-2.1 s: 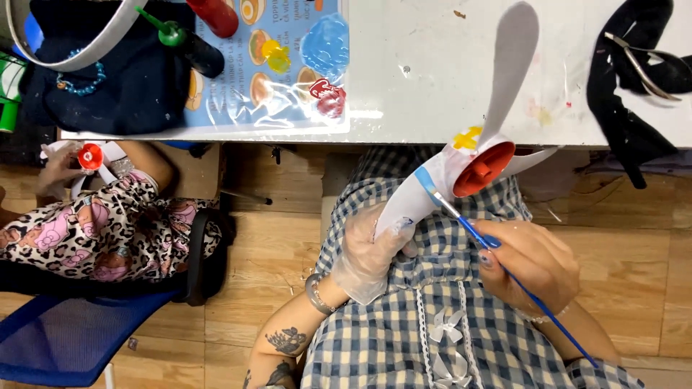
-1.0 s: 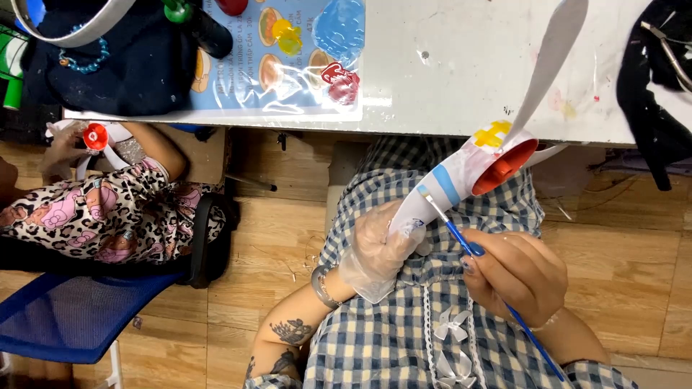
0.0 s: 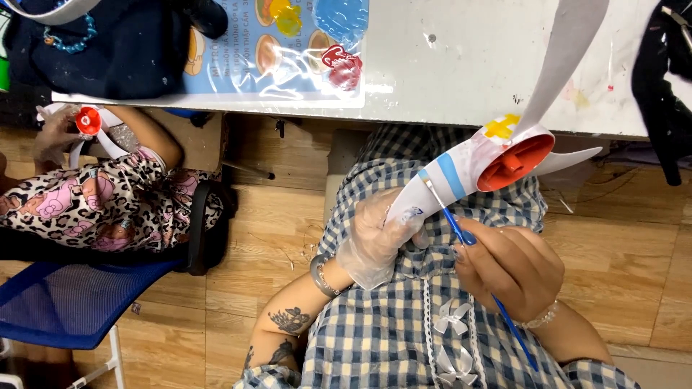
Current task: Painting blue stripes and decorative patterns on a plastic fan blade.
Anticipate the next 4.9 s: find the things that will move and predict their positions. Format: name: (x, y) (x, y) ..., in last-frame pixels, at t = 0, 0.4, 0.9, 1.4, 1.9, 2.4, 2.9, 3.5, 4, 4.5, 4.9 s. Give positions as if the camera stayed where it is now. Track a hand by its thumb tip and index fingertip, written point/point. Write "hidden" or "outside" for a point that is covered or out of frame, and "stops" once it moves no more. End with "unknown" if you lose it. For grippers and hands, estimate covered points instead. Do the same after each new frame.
white three-blade fan propeller with red hub: (512, 160) (512, 158) (510, 156) (506, 152) (505, 151) (503, 148) (492, 155) (496, 159) (492, 159) (490, 155) (493, 143)
blue paintbrush: (479, 271) (483, 273) (493, 284) (500, 291) (505, 293) (563, 253) outside (450, 25) (369, 1) (374, 15) (533, 166)
left hand: (418, 215)/(421, 227) (418, 215)/(421, 231) (414, 215)/(420, 225) (411, 212)/(421, 211) (409, 209)/(420, 213) (415, 199)/(430, 199) (416, 195)/(432, 178) (417, 195)/(430, 195) (413, 195)/(427, 190) (410, 190)/(421, 192) (410, 191)/(421, 192)
right hand: (462, 255)/(468, 245) (465, 259)/(472, 249) (473, 267)/(480, 257) (475, 273)/(484, 260) (483, 267)/(489, 263) (494, 219)/(493, 214) outside (397, 15)/(391, 17) (355, 8)/(349, 10) (367, 17)/(359, 21) (496, 145)/(480, 137)

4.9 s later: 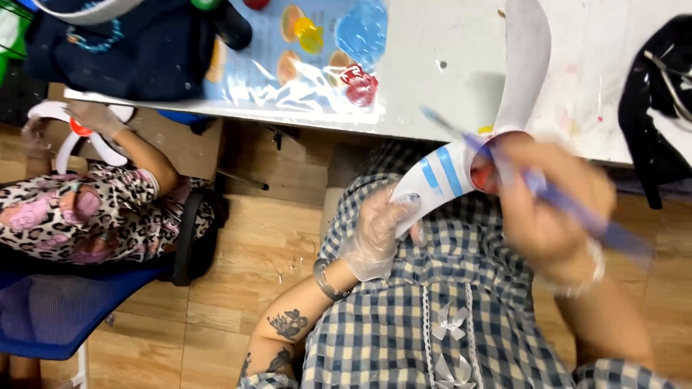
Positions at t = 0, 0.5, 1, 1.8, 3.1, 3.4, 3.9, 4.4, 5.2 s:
white three-blade fan propeller with red hub: (494, 162) (504, 159) (506, 159) (505, 160) (505, 163) (505, 163) (505, 161) (513, 165) (514, 156)
blue paintbrush: (535, 182) (497, 273) (496, 270) (499, 275) (495, 270) (499, 276) (506, 285) (545, 276) (516, 282)
left hand: (416, 203)/(425, 205) (429, 207)/(432, 214) (430, 208)/(431, 211) (421, 208)/(431, 203) stops
right hand: (503, 162)/(487, 155) (484, 261)/(480, 252) (484, 257)/(479, 249) (487, 273)/(488, 256) (484, 270)/(482, 253) (489, 274)/(487, 259) (494, 278)/(491, 265) (543, 270)/(563, 265) (513, 274)/(490, 265)

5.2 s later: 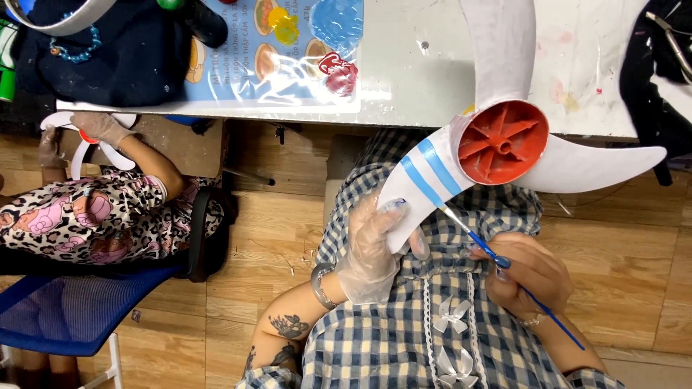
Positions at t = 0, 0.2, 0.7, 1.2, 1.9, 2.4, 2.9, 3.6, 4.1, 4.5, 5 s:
white three-blade fan propeller with red hub: (503, 142) (498, 140) (498, 144) (497, 148) (489, 153) (490, 146) (497, 147) (540, 152) (545, 151) (558, 158) (621, 216)
blue paintbrush: (510, 274) (508, 276) (510, 281) (565, 251) outside (370, 3) outside (589, 271) (553, 286) (691, 235) outside
left hand: (404, 206)/(420, 197) (404, 205)/(420, 199) (405, 208)/(421, 202) (414, 203)/(423, 200) (415, 200)/(428, 206) (419, 208)/(426, 197) (413, 229)/(441, 192) (444, 258)/(466, 226) (451, 265)/(468, 232) (448, 275)/(473, 237) (488, 330)/(515, 301)
right hand: (507, 267)/(484, 257) (500, 275)/(497, 259) (509, 270)/(502, 277) (549, 254)/(554, 240) (343, 8)/(346, 10) (353, 15)/(351, 21) outside/(363, 6) (556, 256)/(542, 246) (536, 276)/(530, 269) (618, 246)/(628, 224) (571, 249)/(665, 244)

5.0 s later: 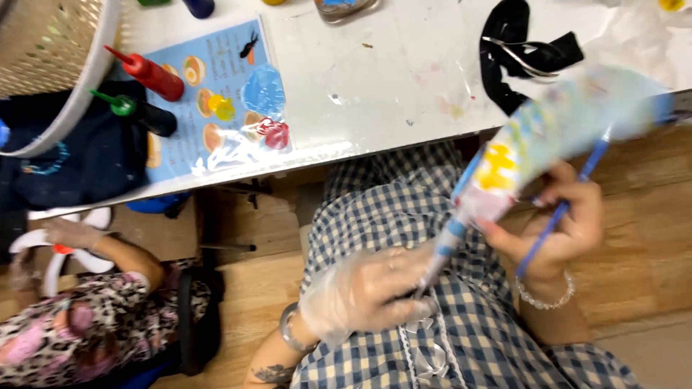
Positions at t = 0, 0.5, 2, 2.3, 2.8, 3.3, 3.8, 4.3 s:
white three-blade fan propeller with red hub: (497, 184) hidden (426, 148) (424, 151) (421, 150) (441, 166) (428, 162) (432, 165)
blue paintbrush: (567, 202) hidden (526, 203) (510, 239) (502, 220) (501, 224) (472, 277) (449, 287)
left hand: (433, 305)/(442, 271) (449, 351)/(454, 212) (356, 210)/(402, 202) (365, 223)/(405, 208) (359, 235)/(408, 225) (372, 244)/(412, 239) (375, 262)/(409, 234) (371, 262)/(408, 236)

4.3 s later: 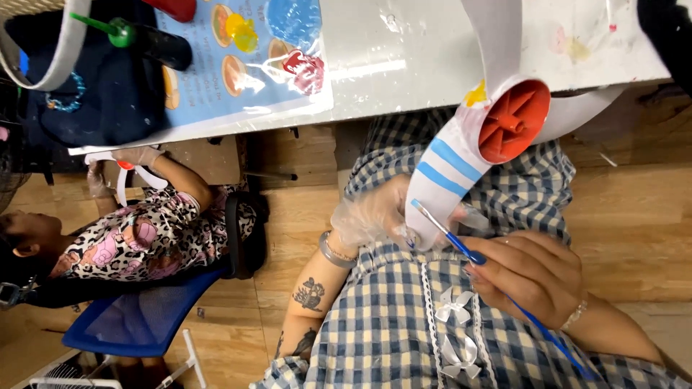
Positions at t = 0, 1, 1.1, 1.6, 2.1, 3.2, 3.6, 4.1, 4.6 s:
white three-blade fan propeller with red hub: (510, 120) (502, 115) (498, 114) (500, 113) (493, 113) (494, 112) (495, 113) (496, 121) (498, 120)
blue paintbrush: (502, 290) (460, 255) (458, 251) (458, 248) (469, 251) (498, 269) (507, 273) (505, 254) (481, 249)
left hand: (406, 240)/(458, 209) (396, 215)/(401, 204) (395, 217)/(399, 205) (398, 219)/(399, 208) (392, 221)/(403, 205) (381, 214)/(427, 198) (377, 207)/(426, 199) (384, 226)/(434, 204) (387, 223)/(434, 206)
right hand: (472, 276)/(481, 263) (440, 233)/(437, 227) (437, 229)/(433, 223) (439, 224)/(432, 213) (448, 227)/(446, 217) (472, 249)/(483, 241) (483, 250)/(492, 247) (478, 231)/(477, 227) (457, 225)/(452, 215)

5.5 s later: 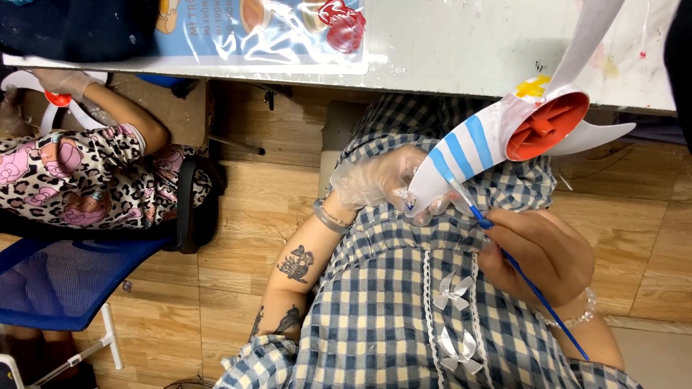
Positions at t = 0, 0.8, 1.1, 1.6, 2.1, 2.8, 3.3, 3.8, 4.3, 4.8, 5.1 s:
white three-blade fan propeller with red hub: (544, 123) (544, 125) (545, 124) (544, 126) (539, 128) (535, 129) (531, 139) (526, 139) (525, 138) (530, 142) (537, 122)
blue paintbrush: (518, 268) (543, 281) (534, 269) (518, 262) (513, 257) (545, 278) outside outside outside outside (538, 251)
left hand: (405, 210)/(447, 197) (406, 209)/(454, 196) (409, 210)/(454, 195) (408, 208)/(455, 196) (409, 203)/(449, 200) (408, 205)/(450, 198) (401, 200)/(450, 188) (404, 194)/(453, 179) (403, 196)/(452, 180) stops
right hand: (496, 237)/(492, 230) (501, 248)/(502, 238) (495, 233)/(492, 226) (486, 227)/(481, 220) (478, 220)/(473, 213) (494, 223)/(493, 226) outside outside outside outside (511, 222)/(515, 240)

